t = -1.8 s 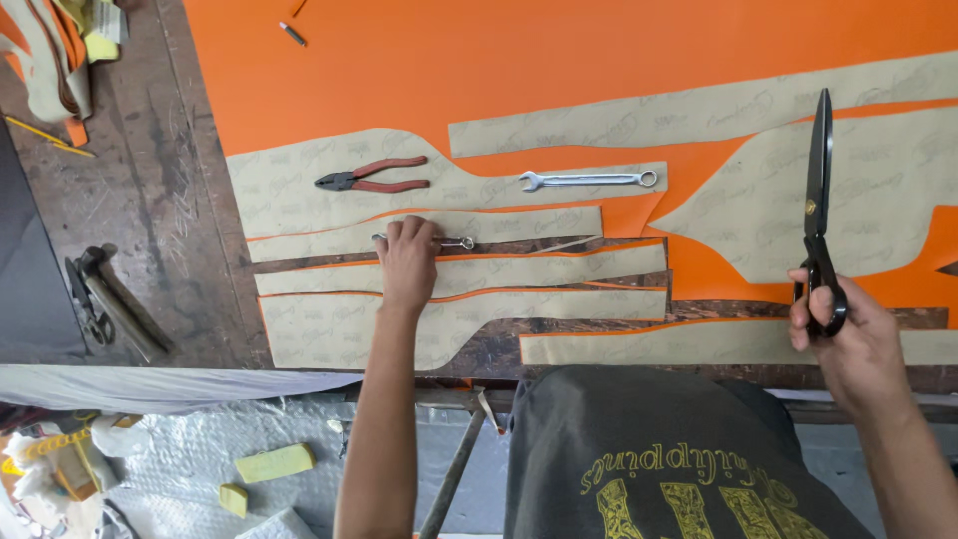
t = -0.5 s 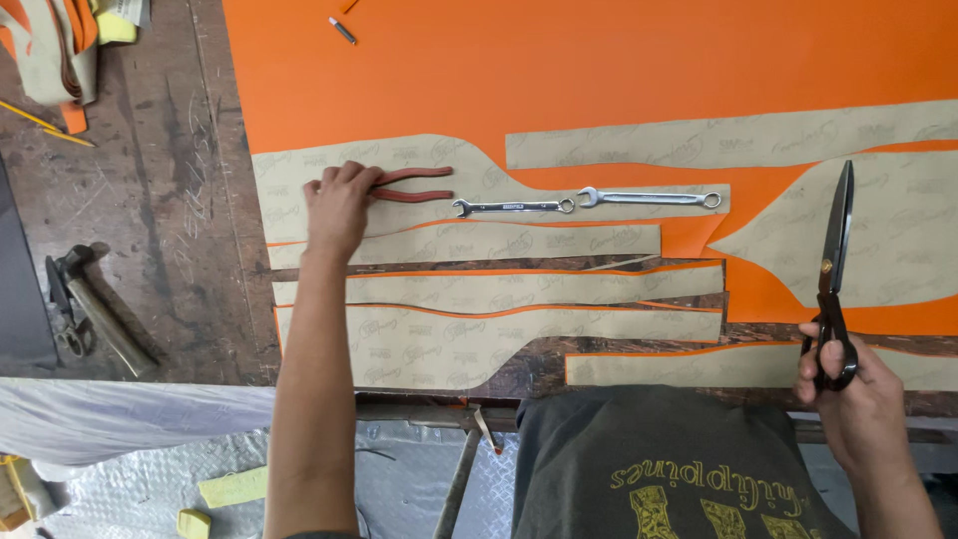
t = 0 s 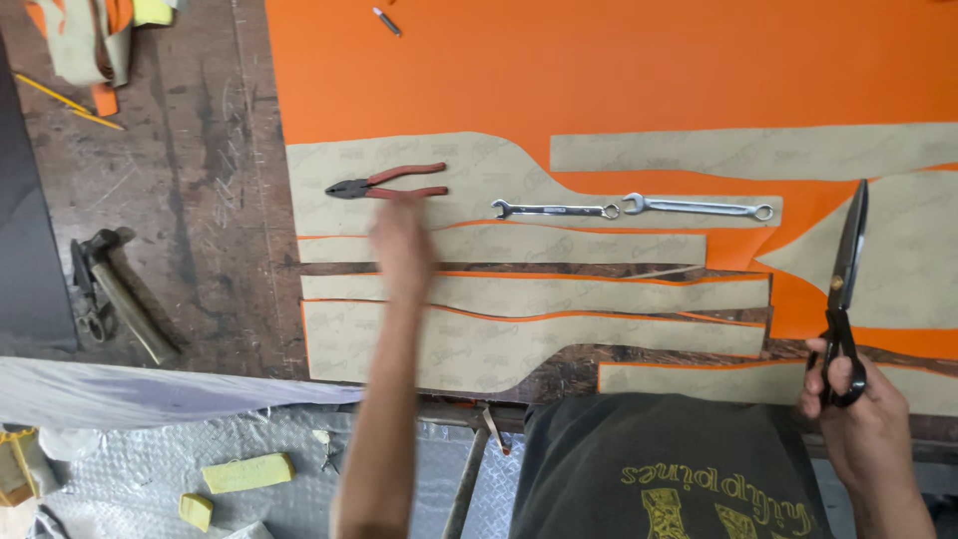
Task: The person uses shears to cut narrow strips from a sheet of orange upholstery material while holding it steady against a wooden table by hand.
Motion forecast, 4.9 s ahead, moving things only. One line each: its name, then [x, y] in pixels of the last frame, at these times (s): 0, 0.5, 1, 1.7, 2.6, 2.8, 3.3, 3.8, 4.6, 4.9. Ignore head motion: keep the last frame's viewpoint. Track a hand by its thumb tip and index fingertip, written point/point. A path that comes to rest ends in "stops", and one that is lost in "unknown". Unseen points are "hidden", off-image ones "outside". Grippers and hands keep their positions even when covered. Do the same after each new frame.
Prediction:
black shears: [838, 295] [839, 289] [858, 311] [912, 258] [899, 239] [885, 241] [873, 244] [853, 239] [803, 238] [789, 237]
narrow beige-backed orange upholstery strip: [501, 244] [502, 254] [497, 262] [538, 262] stops
left hand: [418, 223]/[420, 195] [500, 266]/[489, 235] [594, 291]/[593, 254] [734, 284]/[745, 251] [756, 292]/[761, 262] [758, 293]/[763, 264] stops
right hand: [841, 360]/[812, 347] [849, 355]/[817, 343] [889, 373]/[854, 361] outside outside outside/[952, 250] outside/[944, 243] outside/[921, 238] [911, 248]/[873, 241] [904, 237]/[845, 240]

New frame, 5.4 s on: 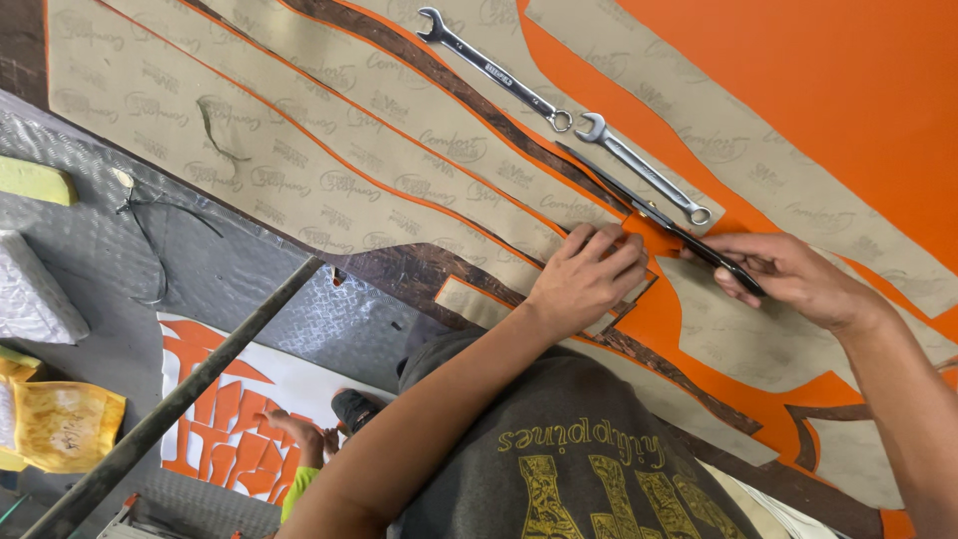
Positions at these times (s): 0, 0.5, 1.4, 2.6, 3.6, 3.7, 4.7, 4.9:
black shears: [650, 211] [637, 200] [605, 181] [580, 163] [594, 145] [591, 146] [584, 127] [589, 127]
left hand: [620, 280]/[640, 258] [622, 279]/[639, 262] [629, 284]/[646, 273] [609, 285]/[634, 264] outside [437, 2]/outside [429, 13]/outside [417, 8]/outside
right hand: [733, 276]/[696, 251] [724, 261]/[686, 237] [693, 248]/[652, 228] [640, 231]/[617, 210] [650, 219]/[623, 195] [650, 216]/[622, 194] [643, 188]/[613, 170] [645, 183]/[619, 164]

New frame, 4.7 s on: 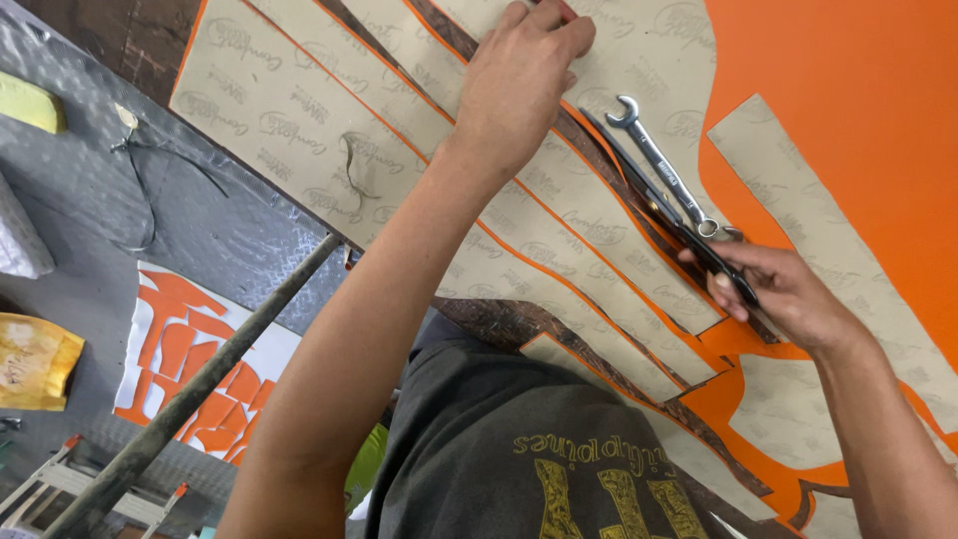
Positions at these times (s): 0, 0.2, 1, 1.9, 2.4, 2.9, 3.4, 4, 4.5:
black shears: [666, 214] [668, 213] [689, 217] [694, 217] [681, 202] [677, 192] [656, 179] [669, 198] [654, 190]
left hand: [561, 86]/[575, 51] [553, 80]/[571, 48] [536, 70]/[523, 39] [536, 67]/[517, 40] [533, 72]/[520, 43] [533, 67]/[524, 15] [531, 75]/[526, 14] [512, 54]/[501, 10] [494, 50]/[479, 4]
right hand: [716, 286]/[686, 259] [716, 280]/[690, 253] [758, 293]/[719, 266] [753, 277]/[720, 261] [737, 259]/[715, 241] [749, 254]/[713, 230] [736, 235]/[701, 214] [746, 255]/[716, 229] [733, 255]/[691, 230]

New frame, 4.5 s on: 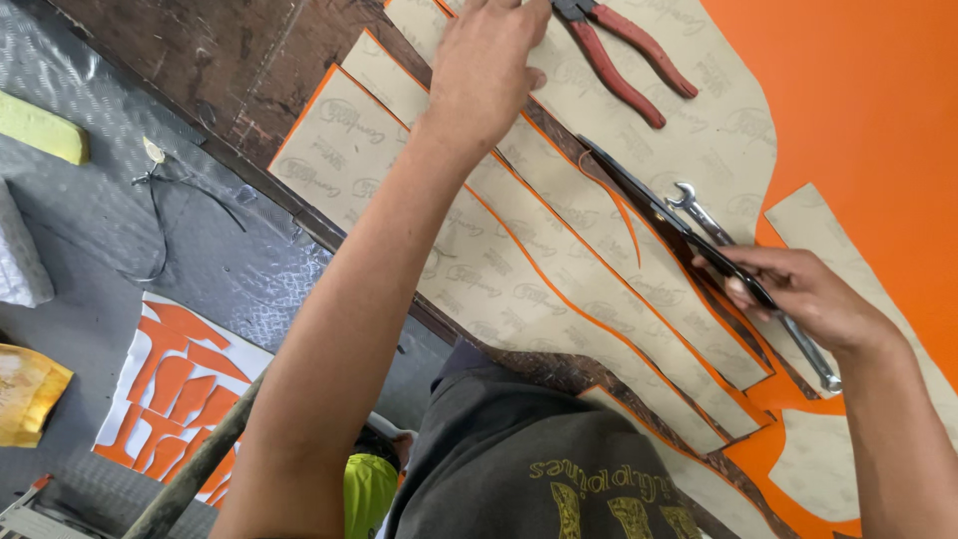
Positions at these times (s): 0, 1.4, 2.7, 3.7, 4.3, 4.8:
black shears: [675, 223] [666, 215] [630, 224] [622, 203] [607, 189] [620, 204]
left hand: [538, 79]/[531, 37] [533, 86]/[540, 34] [540, 94]/outside [519, 65]/[526, 6] [501, 28]/[520, 16] [507, 47]/[514, 5]
right hand: [750, 289]/[710, 263] [724, 274]/[699, 246] [679, 292]/[648, 271] [674, 276]/[643, 250] [655, 254]/[630, 236] [673, 268]/[646, 251]

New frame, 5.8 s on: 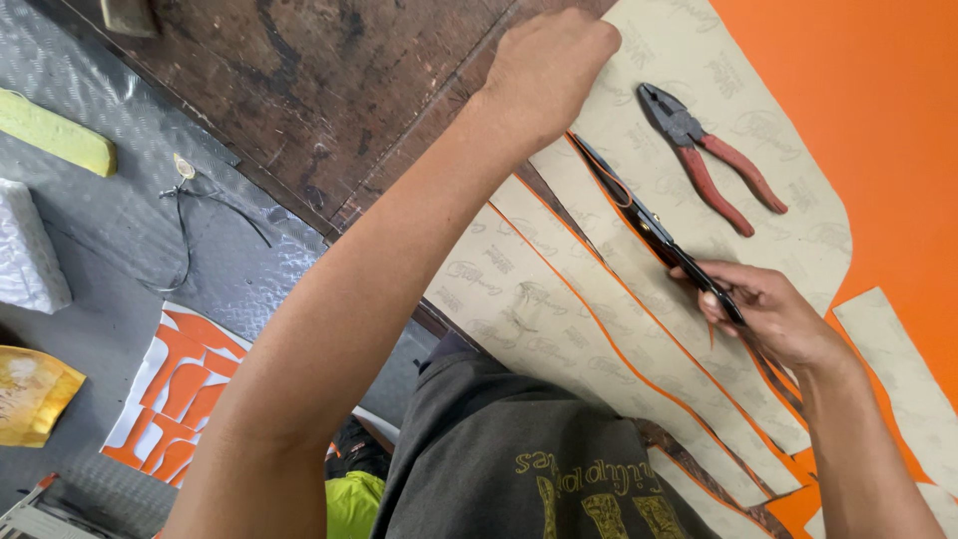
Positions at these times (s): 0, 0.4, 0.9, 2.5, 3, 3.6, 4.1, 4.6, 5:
black shears: [653, 228] [643, 221] [631, 216] [820, 511] [748, 496] [758, 486] [737, 464] [724, 465] [723, 464]
left hand: [582, 57]/[593, 52] [574, 94]/[590, 47] [571, 78]/[593, 58] [522, 121]/[530, 91] [752, 428]/[796, 427] [768, 434]/[810, 427] stops
right hand: [705, 301]/[678, 276] [695, 299]/[666, 274] [676, 287]/[651, 268] outside/[760, 517] outside/[704, 509] outside/[716, 505] [705, 511]/[690, 478] [696, 508]/[685, 477] [695, 504]/[682, 474]

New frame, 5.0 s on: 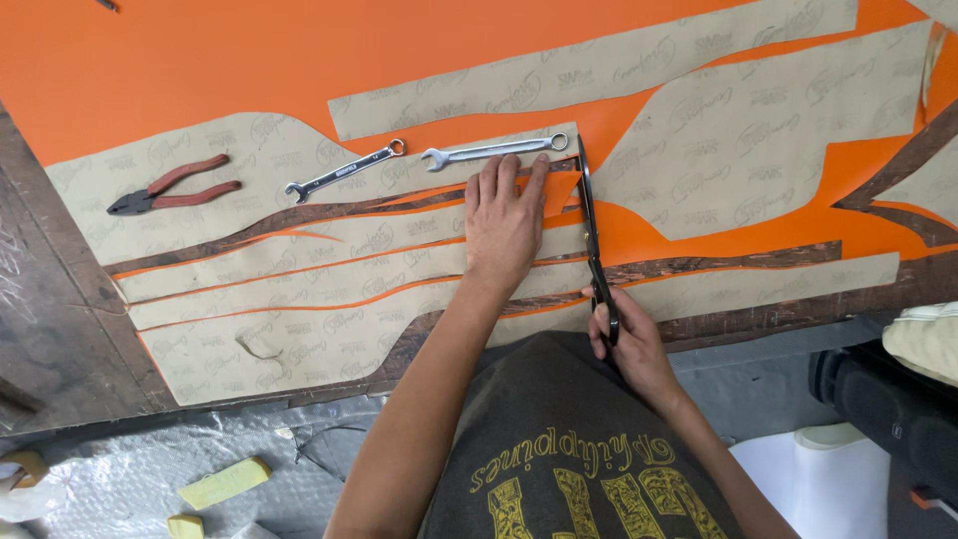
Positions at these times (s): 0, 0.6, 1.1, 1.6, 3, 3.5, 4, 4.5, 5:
black shears: [591, 247] [593, 247] [597, 243] [596, 230] [719, 80] [694, 83] [654, 92] [643, 96] [659, 87]
left hand: [538, 199]/[541, 157] [538, 199]/[540, 159] [539, 198]/[541, 157] [539, 201]/[542, 160] [553, 189]/[556, 141] [561, 190]/[561, 141] [566, 189]/[563, 140] [572, 187]/[567, 138] [493, 180]/[483, 129]
right hand: [600, 308]/[582, 294] [609, 309]/[586, 292] [607, 306]/[589, 292] [608, 298]/[593, 280] [817, 73]/[793, 76] [778, 81]/[752, 88] [756, 66]/[723, 71] [747, 66]/[708, 70] [758, 64]/[725, 62]

